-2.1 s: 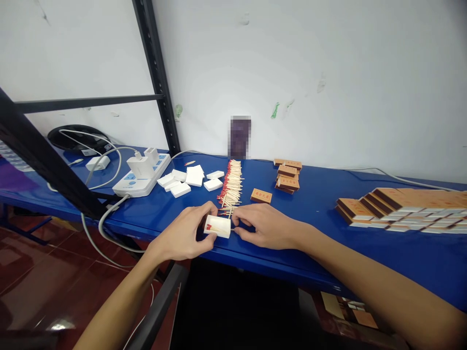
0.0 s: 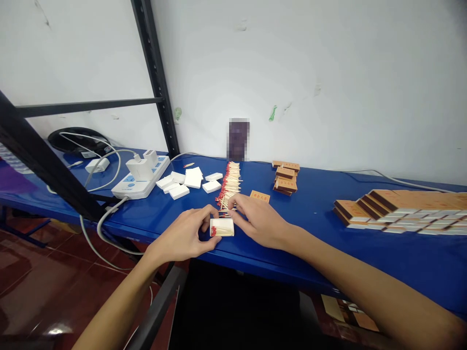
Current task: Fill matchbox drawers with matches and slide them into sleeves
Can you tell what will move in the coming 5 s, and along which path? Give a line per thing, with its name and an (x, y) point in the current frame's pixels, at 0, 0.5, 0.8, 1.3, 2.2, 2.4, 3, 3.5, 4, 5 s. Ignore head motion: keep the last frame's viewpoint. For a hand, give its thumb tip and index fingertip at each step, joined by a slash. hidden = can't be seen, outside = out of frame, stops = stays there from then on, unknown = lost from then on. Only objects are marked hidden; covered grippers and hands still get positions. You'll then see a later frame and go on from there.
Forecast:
right hand: (230, 213)/(230, 213) (234, 216)/(235, 218) (233, 214)/(233, 215) (237, 216)/(238, 220) (229, 228)/(229, 225) (227, 223)/(226, 221) (232, 216)/(231, 218) (229, 215)/(229, 217) (233, 212)/(232, 214) (236, 215)/(237, 217)

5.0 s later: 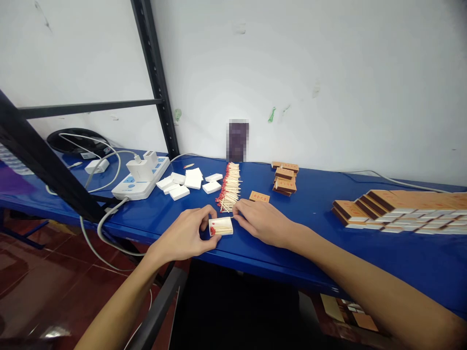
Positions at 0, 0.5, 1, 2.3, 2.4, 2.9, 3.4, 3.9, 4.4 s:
right hand: (237, 216)/(237, 218) (231, 218)/(231, 219) (237, 212)/(235, 212) (234, 213)/(233, 212) (238, 210)/(236, 210) (238, 212)/(237, 213) (235, 214)/(235, 214) (230, 211)/(222, 209) (224, 210)/(220, 212)

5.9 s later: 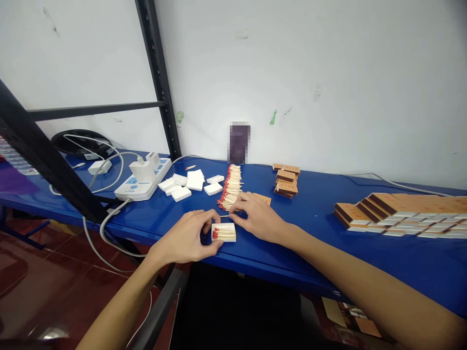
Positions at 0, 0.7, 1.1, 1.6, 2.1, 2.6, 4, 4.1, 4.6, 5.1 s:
left hand: (220, 243)/(218, 230) (218, 233)/(218, 225) (220, 236)/(218, 227) (219, 239)/(219, 228) (219, 243)/(220, 229) (220, 245)/(219, 230) (219, 236)/(218, 227) stops
right hand: (231, 214)/(231, 217) (230, 220)/(231, 223) (233, 211)/(235, 213) (240, 210)/(241, 214) (237, 220)/(235, 220) (234, 220)/(235, 223) (235, 210)/(235, 213) (235, 214)/(234, 215) (232, 217)/(234, 220) (232, 212)/(226, 214)

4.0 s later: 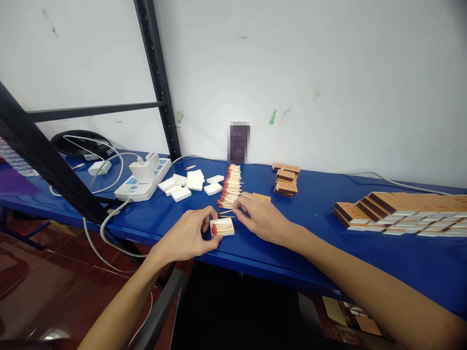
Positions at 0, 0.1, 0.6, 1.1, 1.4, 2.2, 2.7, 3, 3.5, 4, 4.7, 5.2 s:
right hand: (235, 210)/(235, 213) (235, 214)/(234, 215) (232, 216)/(234, 220) (232, 212)/(226, 213) (234, 216)/(231, 217) (235, 205)/(236, 210) (232, 208)/(234, 209) (235, 207)/(235, 209) (236, 214)/(239, 218) (239, 211)/(239, 214) (235, 205)/(232, 201) (237, 204)/(236, 205)

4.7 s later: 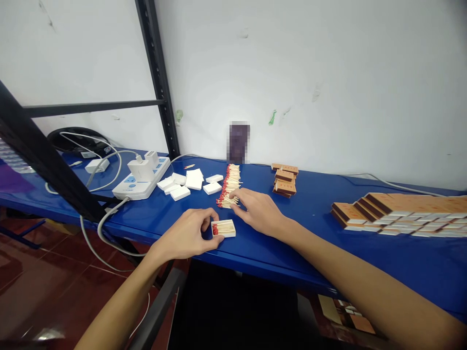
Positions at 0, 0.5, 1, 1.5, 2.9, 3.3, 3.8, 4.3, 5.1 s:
right hand: (234, 204)/(232, 200) (236, 203)/(235, 205) (239, 208)/(236, 209) (233, 207)/(232, 210) stops

